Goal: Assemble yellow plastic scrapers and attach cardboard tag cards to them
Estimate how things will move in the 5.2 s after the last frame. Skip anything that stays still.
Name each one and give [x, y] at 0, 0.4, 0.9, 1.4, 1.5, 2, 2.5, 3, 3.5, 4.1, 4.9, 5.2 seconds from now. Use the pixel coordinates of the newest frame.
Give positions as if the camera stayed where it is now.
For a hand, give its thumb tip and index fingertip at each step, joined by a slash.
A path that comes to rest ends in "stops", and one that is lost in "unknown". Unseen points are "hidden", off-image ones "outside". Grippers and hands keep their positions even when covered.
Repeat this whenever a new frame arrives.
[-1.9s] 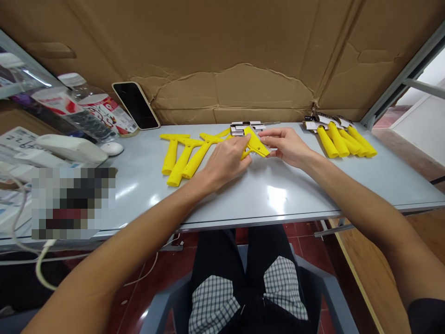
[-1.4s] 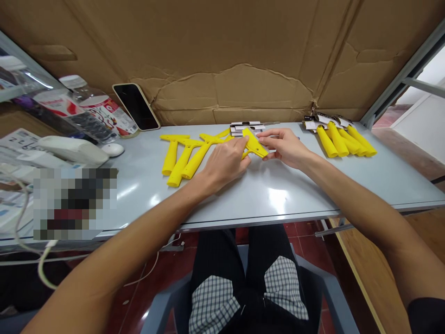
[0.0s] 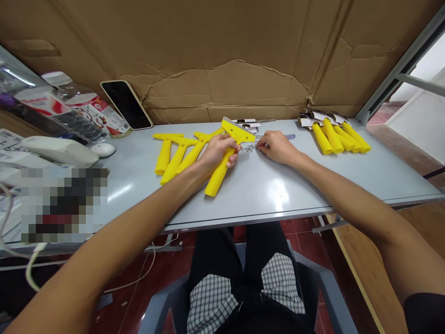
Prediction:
small purple screwdriver: [289, 136] [289, 136] [289, 136] [289, 136] [289, 136] [289, 136] [289, 136] [289, 136] [289, 136] [268, 129] stops
right hand: [260, 147]/[256, 148] [259, 148]/[255, 149] [264, 141]/[261, 145] [248, 132]/[254, 135] [246, 136]/[252, 138] [250, 137]/[250, 141] [249, 141]/[252, 138] [247, 139]/[254, 137] [268, 131]/[268, 130] [264, 136]/[263, 133] [261, 139]/[258, 137] [260, 137]/[256, 136]

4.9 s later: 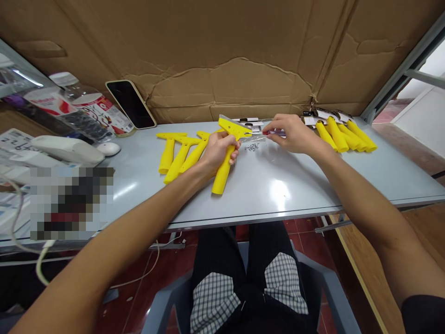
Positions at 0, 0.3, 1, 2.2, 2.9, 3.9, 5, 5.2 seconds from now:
left hand: [239, 144]/[232, 138] [240, 145]/[232, 139] [239, 145]/[231, 139] [240, 145]/[233, 140] [243, 150]/[240, 148] stops
right hand: [264, 138]/[261, 136] [264, 136]/[259, 135] [260, 132]/[261, 130] [264, 127]/[269, 125] [264, 132]/[264, 126] [264, 129]/[269, 127] [265, 132]/[270, 127] [263, 134]/[267, 128]

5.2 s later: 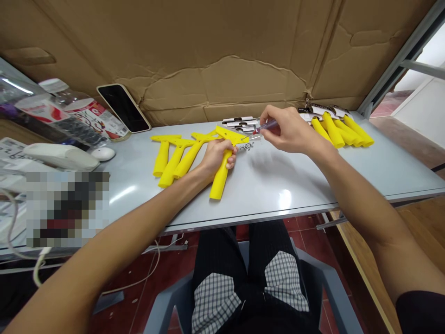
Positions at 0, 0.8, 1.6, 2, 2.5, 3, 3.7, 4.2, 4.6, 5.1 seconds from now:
yellow plastic scraper: [225, 161] [225, 161] [225, 161] [225, 161] [226, 162] [226, 159] [225, 156] [222, 154] [226, 145] [227, 154]
small purple screwdriver: hidden hidden hidden hidden hidden [214, 143] [272, 131] [258, 133] [261, 136] [261, 136]
left hand: [236, 149]/[231, 146] [235, 149]/[230, 145] [234, 148]/[230, 144] [235, 148]/[230, 142] [236, 149]/[231, 144] [237, 146]/[233, 142] [233, 139]/[229, 138] [231, 135]/[225, 136] [227, 124]/[227, 126] [240, 139]/[235, 131]
right hand: [255, 133]/[260, 126] [257, 133]/[258, 129] [257, 133]/[260, 129] [257, 133]/[261, 130] [261, 132]/[265, 134] [271, 139]/[262, 138] [286, 131]/[281, 130] [276, 127]/[272, 123] [262, 140]/[253, 142] [263, 143]/[262, 146]

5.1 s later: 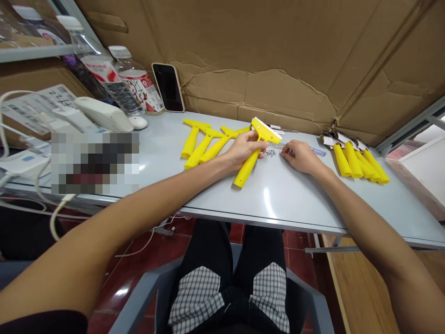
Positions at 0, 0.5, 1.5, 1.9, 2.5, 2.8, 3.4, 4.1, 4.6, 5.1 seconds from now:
left hand: [270, 145]/[267, 137] [271, 144]/[270, 141] [276, 149]/[270, 146] [275, 151]/[271, 149] [274, 151]/[272, 148] [274, 152]/[272, 149] [269, 149]/[269, 148] [271, 151]/[269, 149] stops
right hand: [284, 154]/[282, 156] [287, 140]/[287, 142] [271, 149]/[281, 143] [270, 150]/[281, 145] [271, 156]/[281, 146] [269, 155]/[281, 146] [275, 153]/[274, 152] [275, 154]/[274, 151] [274, 149]/[281, 141] [273, 151]/[278, 144]

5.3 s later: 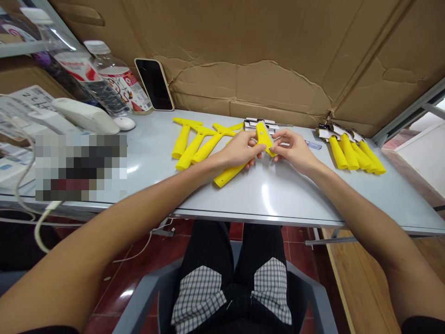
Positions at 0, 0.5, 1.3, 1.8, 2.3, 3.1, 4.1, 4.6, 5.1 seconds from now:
yellow plastic scraper: [246, 156] [249, 156] [263, 143] [266, 141] [251, 158] [258, 166] [258, 162] [259, 165] [257, 167]
left hand: [267, 148]/[265, 147] [265, 151]/[264, 130] [259, 151]/[272, 146] [257, 149]/[263, 148] [265, 147]/[261, 146] [271, 159]/[268, 155] [270, 149]/[268, 146] [272, 153]/[269, 149] [275, 155]/[270, 151]
right hand: [266, 151]/[272, 139] [268, 153]/[270, 147] [270, 141]/[273, 141] [270, 134]/[272, 141] [277, 138]/[277, 140] [278, 150]/[268, 149] [288, 133]/[286, 135] [274, 139]/[270, 139] [270, 146]/[265, 145]

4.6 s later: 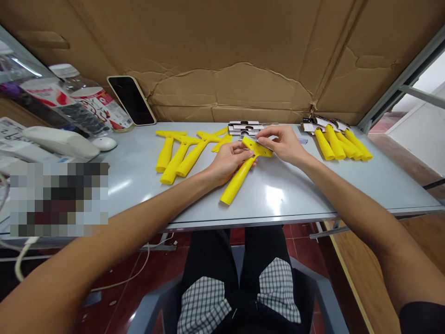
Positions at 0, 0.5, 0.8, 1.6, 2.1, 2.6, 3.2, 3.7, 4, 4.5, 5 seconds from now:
yellow plastic scraper: [245, 167] [244, 170] [244, 169] [244, 170] [243, 170] [238, 161] [237, 162] [237, 163] stops
small purple screwdriver: [302, 140] [302, 140] [302, 140] [302, 140] [302, 140] [291, 136] [285, 127] [276, 138] stops
left hand: [257, 154]/[253, 150] [260, 155]/[254, 152] [260, 155]/[253, 153] [259, 156]/[254, 154] [259, 156]/[254, 154] [244, 143]/[243, 141] [243, 140]/[238, 139] [246, 143]/[240, 141] [246, 143]/[240, 141] [249, 144]/[240, 143] [249, 150]/[240, 146]
right hand: [257, 140]/[254, 140] [253, 147]/[250, 147] [252, 149]/[251, 142] [253, 150]/[256, 150] [251, 148]/[258, 145] [288, 139]/[284, 134] [281, 134]/[276, 132] [266, 146]/[260, 145] stops

